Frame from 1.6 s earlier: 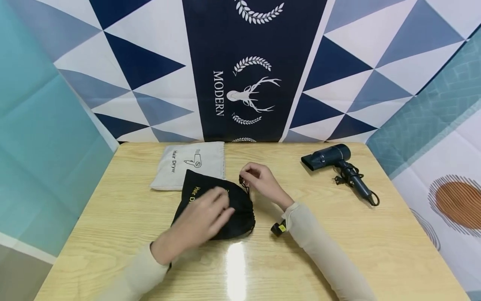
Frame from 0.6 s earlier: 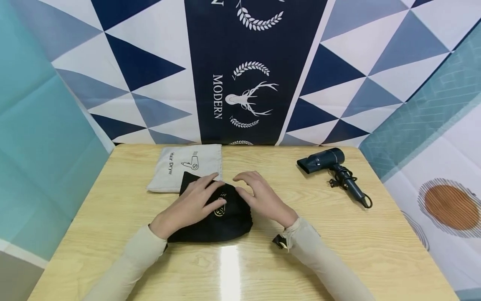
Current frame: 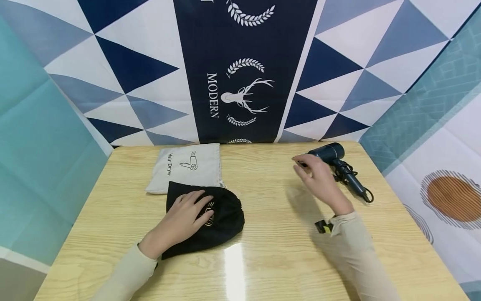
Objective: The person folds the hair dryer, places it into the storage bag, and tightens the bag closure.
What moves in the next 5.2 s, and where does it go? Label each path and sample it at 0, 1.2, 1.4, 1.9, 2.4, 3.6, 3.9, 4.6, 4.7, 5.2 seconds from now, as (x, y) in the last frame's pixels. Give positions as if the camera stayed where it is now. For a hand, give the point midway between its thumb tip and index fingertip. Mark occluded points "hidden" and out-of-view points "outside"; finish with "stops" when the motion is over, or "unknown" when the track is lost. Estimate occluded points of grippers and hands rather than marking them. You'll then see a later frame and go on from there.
black drawstring bag: (200, 218) (178, 224) (177, 219) stops
dark teal folding hair dryer: (334, 161) (337, 163) (338, 163) (335, 157) (303, 149) (246, 178) (250, 183) (246, 180) (245, 179) (243, 177)
left hand: (219, 205) (231, 187) (242, 182) (249, 166) (237, 156) (244, 162) (249, 166) (244, 163) (243, 162) (241, 160)
right hand: (301, 162) (355, 175) (354, 174) (346, 167) (321, 160) (278, 186) (275, 186) stops

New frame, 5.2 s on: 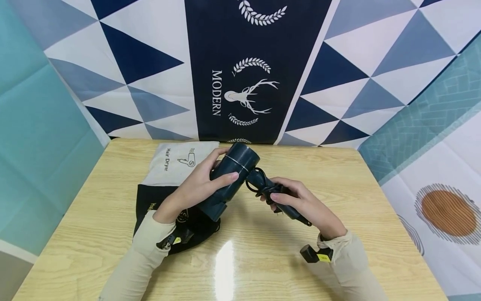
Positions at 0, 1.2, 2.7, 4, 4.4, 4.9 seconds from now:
dark teal folding hair dryer: (246, 179) (252, 178) (251, 179) (258, 186) (253, 182) (256, 186)
left hand: (244, 161) (247, 159) (242, 157) (250, 162) (245, 159) (253, 166)
right hand: (274, 190) (280, 186) (280, 182) (280, 185) (280, 181) (283, 178)

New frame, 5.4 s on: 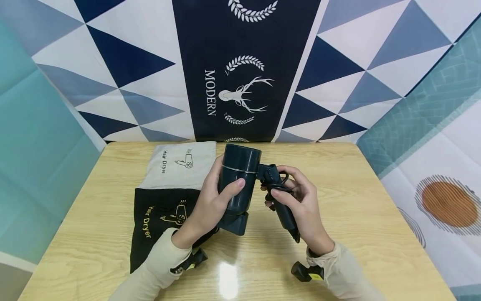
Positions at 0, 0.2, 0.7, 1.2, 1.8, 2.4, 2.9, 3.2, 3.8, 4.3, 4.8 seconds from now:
dark teal folding hair dryer: (253, 188) (253, 189) (254, 193) (256, 199) (242, 196) (236, 197) (260, 205) (264, 207) (268, 204) (272, 202) (275, 204)
left hand: (248, 166) (248, 167) (250, 171) (256, 180) (240, 174) (234, 178) (251, 200) (238, 195) (223, 165) (229, 162) (218, 171)
right hand: (281, 179) (282, 181) (285, 186) (282, 187) (267, 181) (263, 213) (288, 219) (294, 218) (296, 214) (300, 213) (303, 213)

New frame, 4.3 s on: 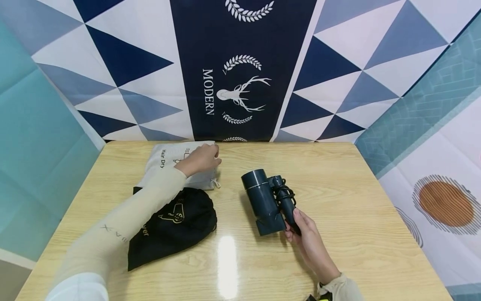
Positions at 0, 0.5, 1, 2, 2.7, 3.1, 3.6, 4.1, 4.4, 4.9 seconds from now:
light gray drawstring bag: (181, 166) (181, 166) (180, 166) (194, 166) (217, 173) (228, 177) (235, 186) (233, 185) (236, 185) (239, 190)
left hand: (227, 161) (216, 170) (217, 163) (223, 160) (248, 172) (259, 179) (267, 194) (271, 201) (273, 201) (278, 206)

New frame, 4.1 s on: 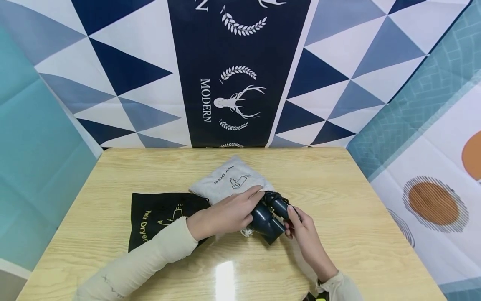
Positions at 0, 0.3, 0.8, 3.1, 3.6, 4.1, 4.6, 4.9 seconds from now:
light gray drawstring bag: (232, 187) (233, 188) (237, 192) (241, 196) (244, 198) (247, 199) stops
left hand: (267, 203) (269, 203) (274, 208) (281, 216) (266, 233) (269, 242) (262, 247) (261, 240)
right hand: (294, 212) (293, 211) (289, 211) (268, 198) (288, 206) (293, 203) (296, 210) (302, 211)

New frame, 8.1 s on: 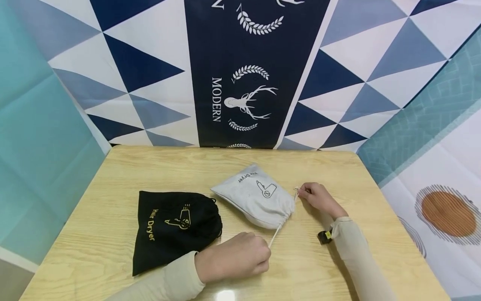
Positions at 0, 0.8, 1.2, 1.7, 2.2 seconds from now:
left hand: (267, 263) (264, 269) (268, 243) (251, 263) unknown
right hand: (307, 194) (309, 182) (312, 192) (272, 202) unknown

